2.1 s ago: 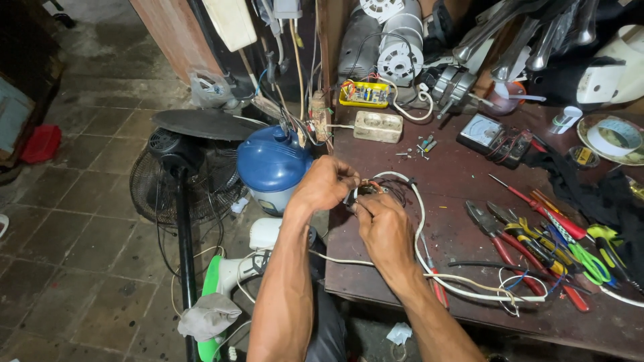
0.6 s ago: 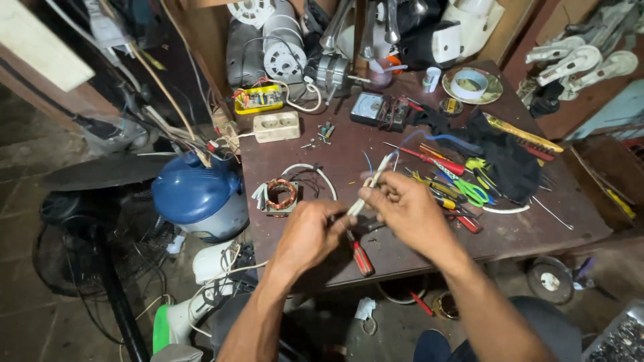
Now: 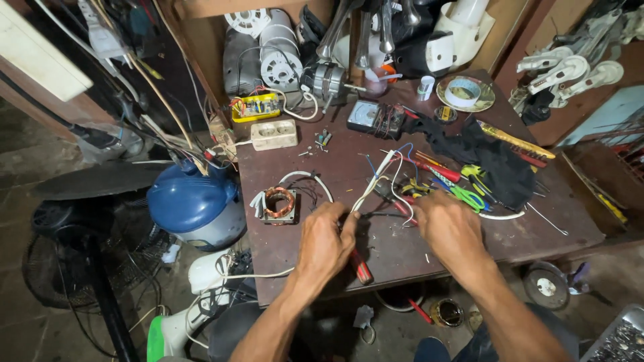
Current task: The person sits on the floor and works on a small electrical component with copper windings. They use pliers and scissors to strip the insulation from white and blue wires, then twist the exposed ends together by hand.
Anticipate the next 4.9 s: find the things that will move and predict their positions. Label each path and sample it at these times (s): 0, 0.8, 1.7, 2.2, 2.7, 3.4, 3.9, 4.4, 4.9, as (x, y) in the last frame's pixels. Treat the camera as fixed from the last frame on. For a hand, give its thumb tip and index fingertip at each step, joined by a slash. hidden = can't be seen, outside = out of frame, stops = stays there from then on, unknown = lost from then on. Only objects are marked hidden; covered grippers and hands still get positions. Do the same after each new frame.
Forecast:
white power cable with white and blue wires: (357, 205) (345, 193) (365, 211) (362, 224) (358, 224) (362, 226) (365, 221) (369, 215) (370, 216)
red-handled pliers: (404, 206) (412, 205) (443, 206) (392, 234) (389, 246) stops
left hand: (358, 220)/(356, 220) (342, 207)/(345, 203) (355, 244)/(353, 241) (359, 234)/(355, 242) (356, 239)/(351, 232) (348, 233)/(355, 227) (379, 249)/(393, 239) (368, 243)/(381, 229) (370, 237)/(380, 227)
right hand: (417, 211)/(419, 212) (414, 221)/(422, 213) (444, 218)/(449, 202) (394, 247)/(395, 223) (412, 240)/(403, 227) (432, 218)/(422, 209) (415, 225)/(405, 229) (412, 168)/(413, 163) (416, 153)/(415, 150)

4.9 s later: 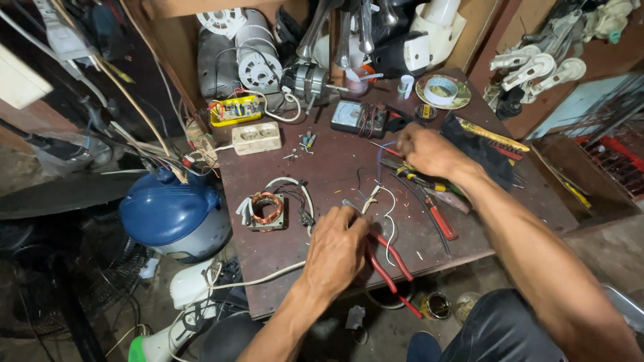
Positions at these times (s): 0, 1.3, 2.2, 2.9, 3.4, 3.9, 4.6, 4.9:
white power cable with white and blue wires: (360, 214) (384, 193) (386, 198) (376, 205) (392, 217) (392, 209) (383, 206) (384, 205)
left hand: (362, 236)/(371, 225) (379, 195)/(383, 187) (395, 204)/(399, 209) (382, 219)/(386, 204) (408, 228)/(412, 221) (410, 221)/(415, 219) (391, 229)/(404, 219) (394, 220)/(403, 219)
right hand: (401, 149)/(400, 147) (419, 197)/(425, 175) (408, 203)/(403, 201) (425, 261)/(427, 246) (409, 235)/(411, 236) (414, 216)/(414, 200) (414, 216)/(416, 197) (408, 217)/(413, 198)

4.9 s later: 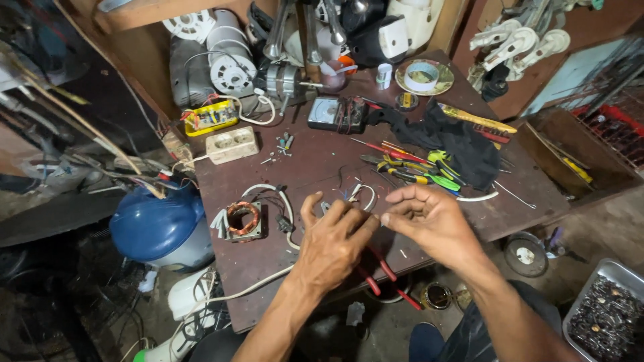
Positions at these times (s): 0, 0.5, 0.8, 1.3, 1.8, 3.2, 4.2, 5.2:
green-handled scissors: (442, 181) (442, 181) (440, 182) (457, 184) (483, 204) (415, 193) (397, 245) (399, 250)
left hand: (366, 226)/(376, 223) (369, 212)/(369, 210) (373, 217)/(374, 213) (363, 209)/(366, 204) (385, 209)/(386, 204) (393, 227)/(395, 222) (370, 207)/(371, 205) (380, 217)/(382, 226)
right hand: (384, 219)/(389, 199) (457, 177)/(452, 173) (449, 178)/(441, 175) (472, 189)/(464, 174) (489, 240)/(495, 208) (415, 215)/(435, 200) (409, 272)/(408, 244) (402, 273)/(405, 253)

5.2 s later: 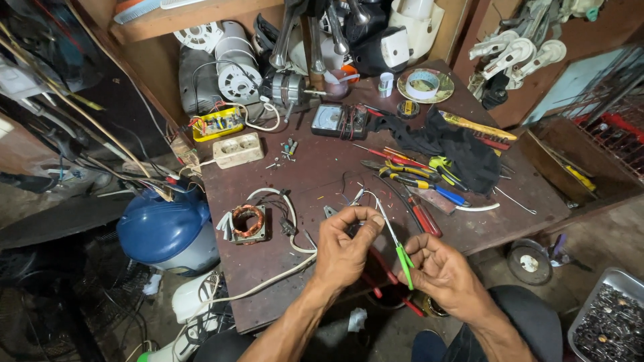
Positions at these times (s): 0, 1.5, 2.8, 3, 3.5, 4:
white power cable with white and blue wires: (352, 209) (349, 212) (326, 238) (326, 238) (326, 238) (336, 232)
green-handled scissors: (399, 250) (434, 184) (440, 178) (442, 178) (446, 171) (446, 171)
left hand: (381, 218)/(382, 226) (361, 248)/(365, 232) (371, 280)/(404, 252) (373, 291)/(402, 272) (366, 282)/(385, 267) (360, 265)/(373, 253)
right hand: (403, 274)/(405, 254) (442, 209)/(448, 192) (454, 189)/(441, 191) (462, 192)/(446, 196) (433, 206)/(430, 198) (465, 215)/(465, 205)

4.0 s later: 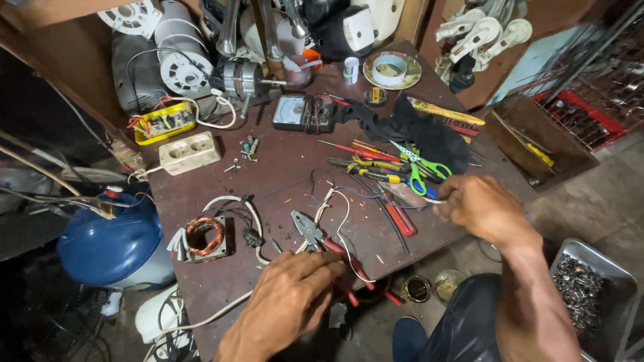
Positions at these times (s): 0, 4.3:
white power cable with white and blue wires: (304, 245) (250, 287)
left hand: (332, 285)/(346, 268) outside
right hand: (439, 213)/(439, 202) outside

